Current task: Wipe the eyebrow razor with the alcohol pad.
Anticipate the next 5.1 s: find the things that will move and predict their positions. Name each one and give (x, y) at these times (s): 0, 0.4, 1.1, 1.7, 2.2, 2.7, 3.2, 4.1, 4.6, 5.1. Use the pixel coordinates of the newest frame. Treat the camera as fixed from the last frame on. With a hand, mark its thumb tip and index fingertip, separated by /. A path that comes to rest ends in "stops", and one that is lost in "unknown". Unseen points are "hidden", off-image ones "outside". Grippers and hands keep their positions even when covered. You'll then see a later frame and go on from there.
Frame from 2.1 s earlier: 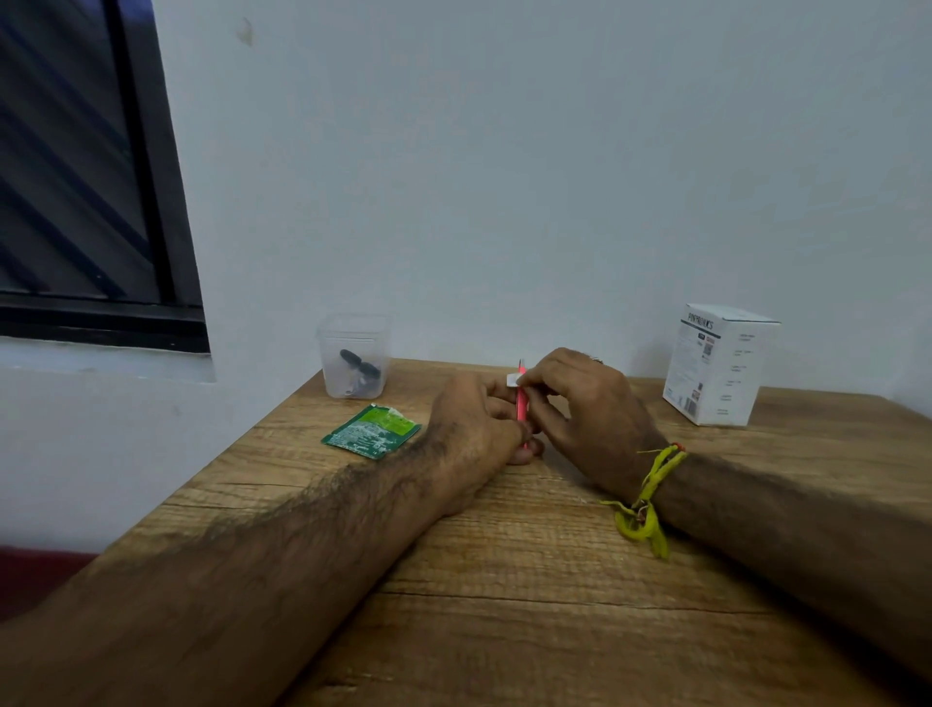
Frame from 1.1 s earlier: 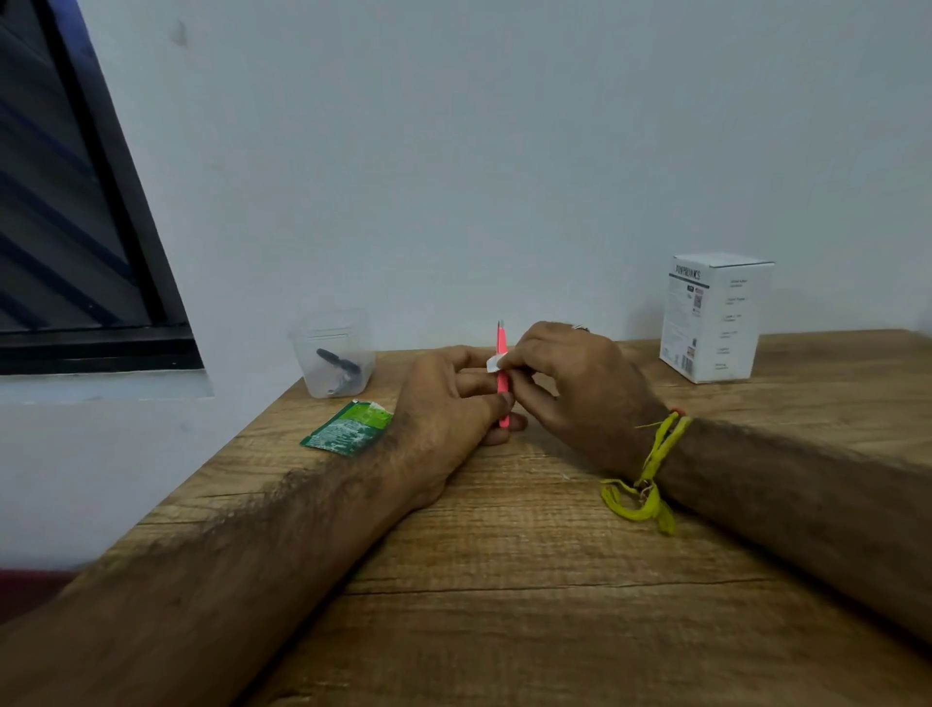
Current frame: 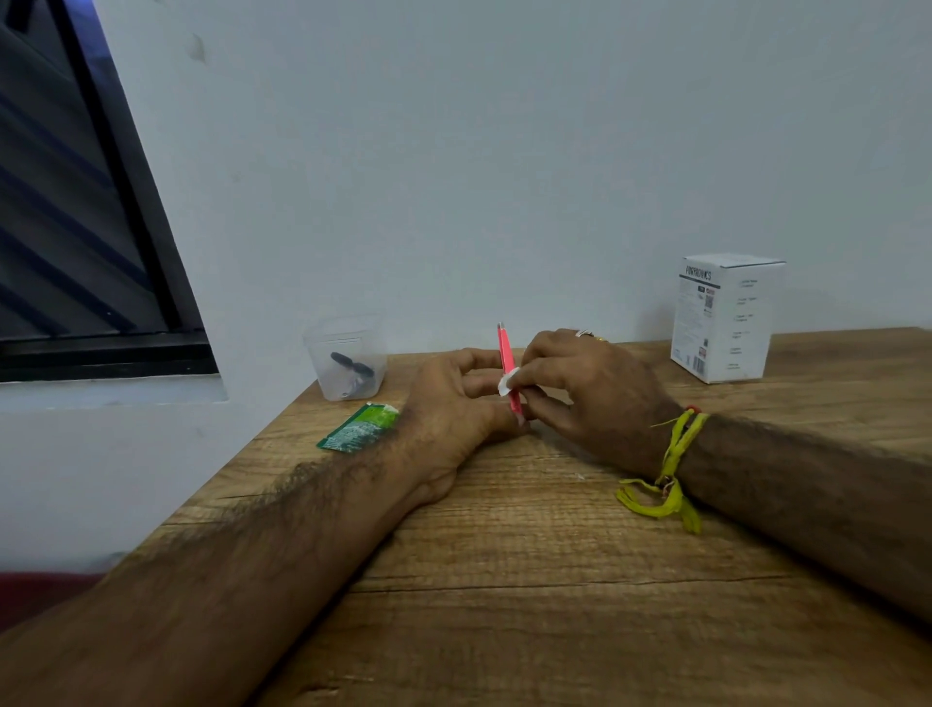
pink tweezer-like eyebrow tool: (510, 372) (501, 372) (498, 374) (496, 376) (491, 379) (488, 378) (492, 372) (527, 384) (530, 385) (535, 386)
small white alcohol pad: (507, 383) (503, 392) (499, 403) (495, 413) (498, 422) (498, 418) (530, 357) (528, 340) (532, 335) (535, 330)
left hand: (528, 426)/(520, 370) (505, 363)/(507, 369) (502, 367)/(502, 371) (499, 367)/(497, 369) (492, 369)/(493, 369) (484, 366)/(487, 367) (505, 371)/(504, 367) (535, 383)/(533, 376) (537, 388)/(537, 380) (542, 389)/(540, 379)
right hand: (518, 393)/(503, 385) (518, 406)/(507, 395) (514, 414)/(505, 407) (517, 428)/(504, 422) (517, 436)/(504, 433) (514, 429)/(502, 427) (540, 358)/(535, 358) (539, 350)/(532, 345) (542, 347)/(535, 343) (551, 331)/(543, 328)

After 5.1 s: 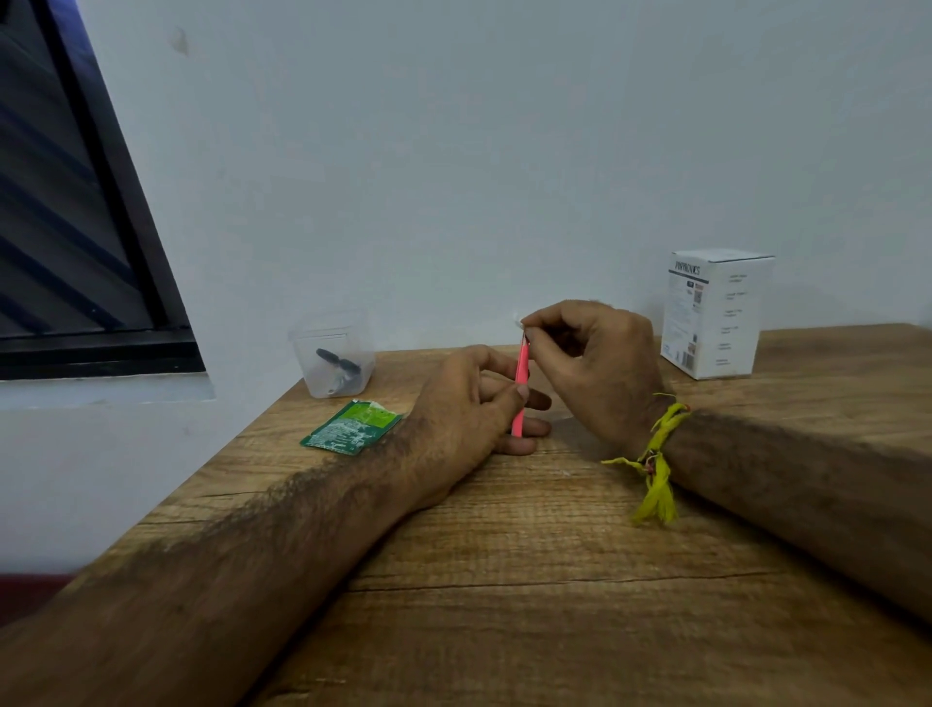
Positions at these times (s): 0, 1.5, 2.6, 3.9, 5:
pink tweezer-like eyebrow tool: (521, 382) (503, 376) (496, 368) (483, 371) (481, 373)
small white alcohol pad: (521, 325) (492, 362) (492, 373) (484, 405) (487, 420)
left hand: (528, 385)/(526, 375) (519, 390)/(504, 358) (488, 375)/(502, 359) (481, 365)/(481, 358) (472, 362)/(474, 356)
right hand: (537, 326)/(529, 323) (512, 367)/(502, 362) (506, 388)/(491, 380) (496, 417)/(489, 409) (500, 428)/(490, 428)

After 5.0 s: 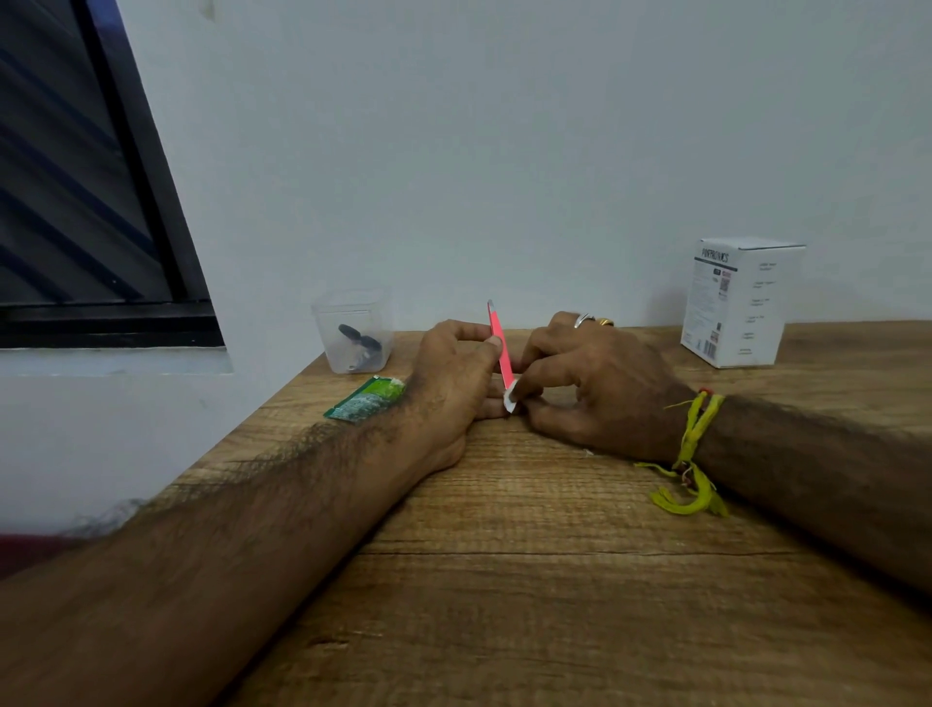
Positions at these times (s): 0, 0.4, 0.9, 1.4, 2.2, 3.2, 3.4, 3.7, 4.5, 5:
pink tweezer-like eyebrow tool: (504, 353) (503, 356) (505, 351) (513, 351) (531, 353) (527, 347) (528, 348) (528, 349) (515, 344) (526, 351)
small white alcohol pad: (510, 398) (507, 400) (508, 389) (507, 372) (542, 317) (524, 319) (531, 312) (533, 311) (565, 306) (548, 318)
left hand: (496, 342)/(497, 336) (498, 342)/(499, 338) (504, 345)/(503, 338) (513, 338)/(512, 337) (538, 352)/(523, 330) (541, 365)/(530, 349) (538, 363)/(529, 349) (539, 362)/(529, 350) (520, 354)/(526, 356) (530, 360)/(538, 355)
right hand: (523, 407)/(513, 407) (525, 406)/(512, 407) (521, 397)/(513, 394) (524, 380)/(516, 375) (541, 327)/(537, 325) (535, 332)/(523, 334) (532, 329)/(525, 332) (532, 326)/(526, 332) (571, 305)/(574, 310) (554, 327)/(549, 323)

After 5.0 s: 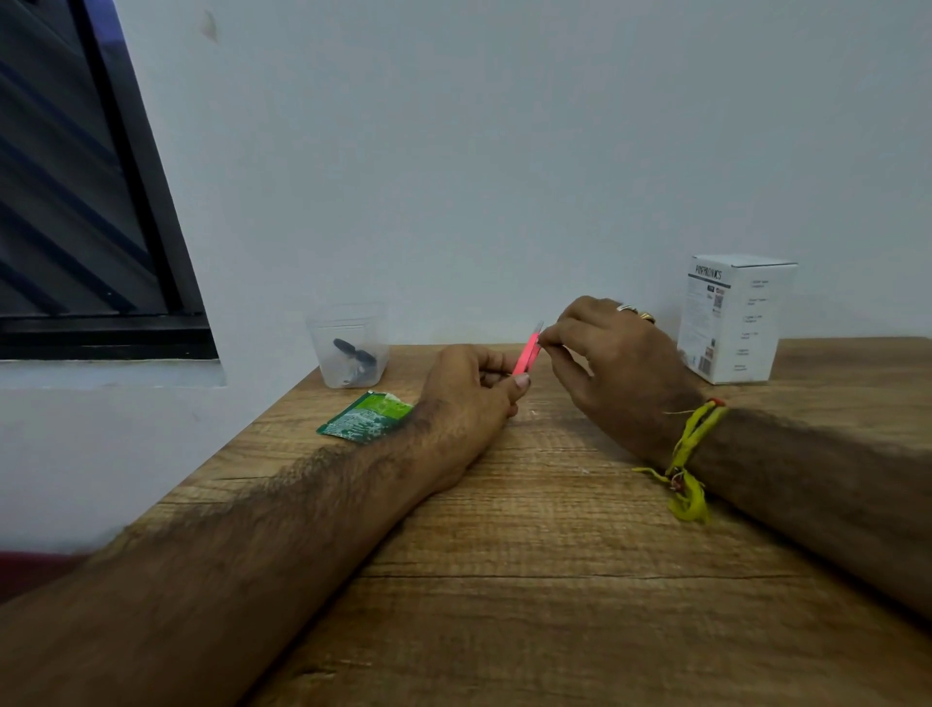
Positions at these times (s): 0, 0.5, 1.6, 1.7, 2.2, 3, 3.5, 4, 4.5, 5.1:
small white alcohol pad: (543, 334) (540, 335) (529, 346) (524, 351) (524, 351) (559, 343) (522, 352) (520, 352) (561, 312) (510, 374)
left hand: (525, 376)/(533, 371) (527, 381)/(529, 377) (532, 387)/(533, 381) (530, 387)/(532, 380) (529, 387)/(531, 383) (538, 394)/(531, 382) (541, 388)/(495, 358) (538, 388)/(497, 357) (543, 394)/(508, 358) (540, 399)/(499, 343)
right hand: (549, 343)/(544, 339) (555, 353)/(545, 348) (550, 355)/(544, 345) (548, 359)/(538, 353) (557, 358)/(542, 350) (565, 349)/(566, 352) (534, 366)/(529, 364) (533, 364)/(528, 363) (572, 316)/(571, 319) (535, 373)/(527, 373)

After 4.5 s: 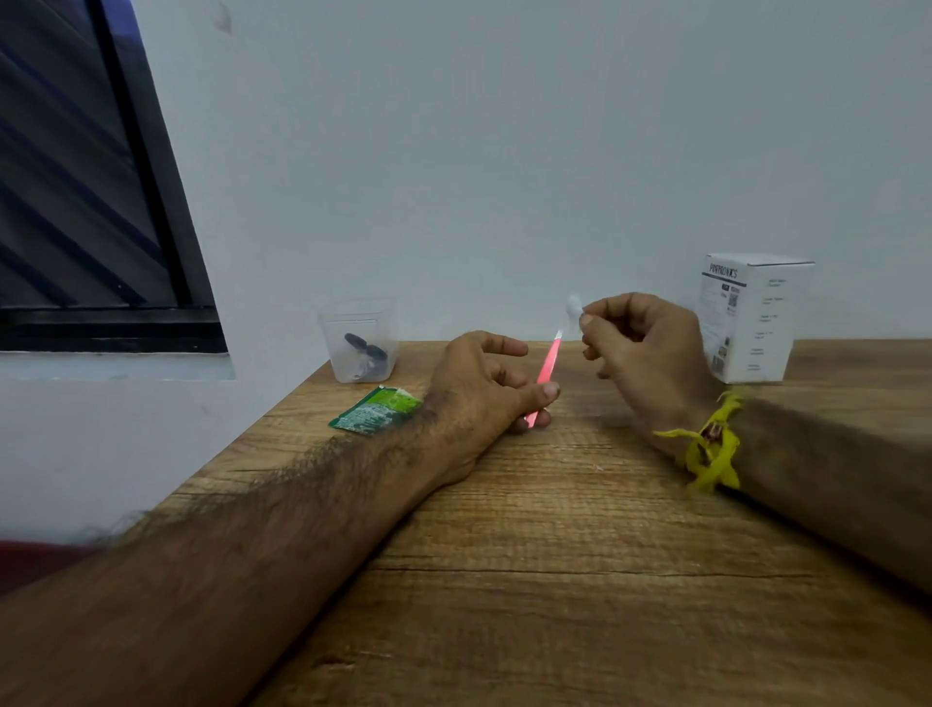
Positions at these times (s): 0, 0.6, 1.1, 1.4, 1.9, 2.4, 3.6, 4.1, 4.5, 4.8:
small white alcohol pad: (575, 309) (523, 371) (576, 332) (578, 330) (557, 349) hidden (545, 347) stops
green sachet: (376, 411) (376, 411) (376, 411) (376, 411) (376, 411) (376, 411) (376, 411) (376, 411) (376, 411) (408, 407)
left hand: (556, 391)/(520, 355) (553, 396)/(512, 339) (561, 403)/(526, 351) (550, 397)/(529, 373) (536, 394)/(530, 370) (521, 389)/(516, 381) (341, 310)/(344, 316) (364, 270)/(347, 275) (447, 407)/(372, 364) (442, 417)/(390, 364)
right hand: (586, 313)/(585, 316) (548, 370)/(539, 370) (591, 333)/(584, 333) (593, 335)/(588, 335) (572, 356)/(567, 356) (567, 361)/(563, 360) stops

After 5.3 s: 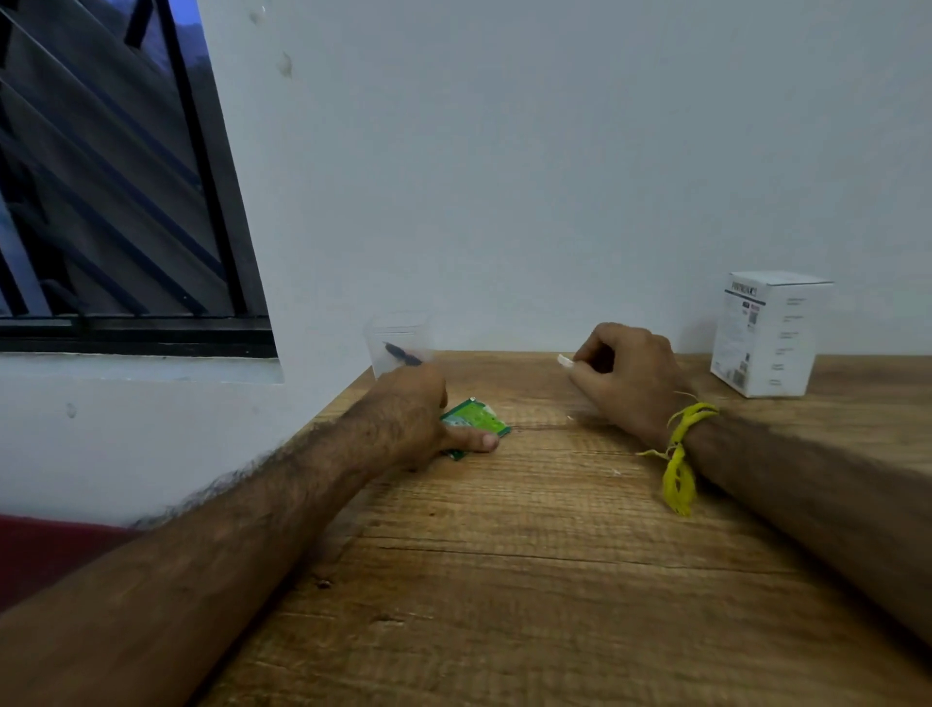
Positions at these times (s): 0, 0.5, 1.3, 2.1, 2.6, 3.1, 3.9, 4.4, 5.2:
small white alcohol pad: (565, 361) (564, 362) (527, 374) hidden hidden hidden hidden (499, 366) (494, 350)
green sachet: (470, 424) (482, 416) (484, 370) (488, 382) (498, 381) (513, 390) (506, 384) (486, 365) (479, 362)
left hand: (496, 441)/(444, 405) (509, 436)/(476, 366) (526, 404)/(494, 348) (507, 412)/(500, 361) (520, 425)/(510, 336) (526, 430)/(524, 368) (529, 408)/(534, 363) (510, 382)/(501, 356) (505, 384)/(500, 350)
right hand: (566, 363)/(578, 371) (570, 362)/(571, 368) (541, 370)/(519, 357) (504, 376)/(497, 370) (516, 383)/(512, 381) (516, 394)/(532, 400) (517, 381)/(531, 392) (533, 344)/(524, 331) (503, 358)/(504, 347)

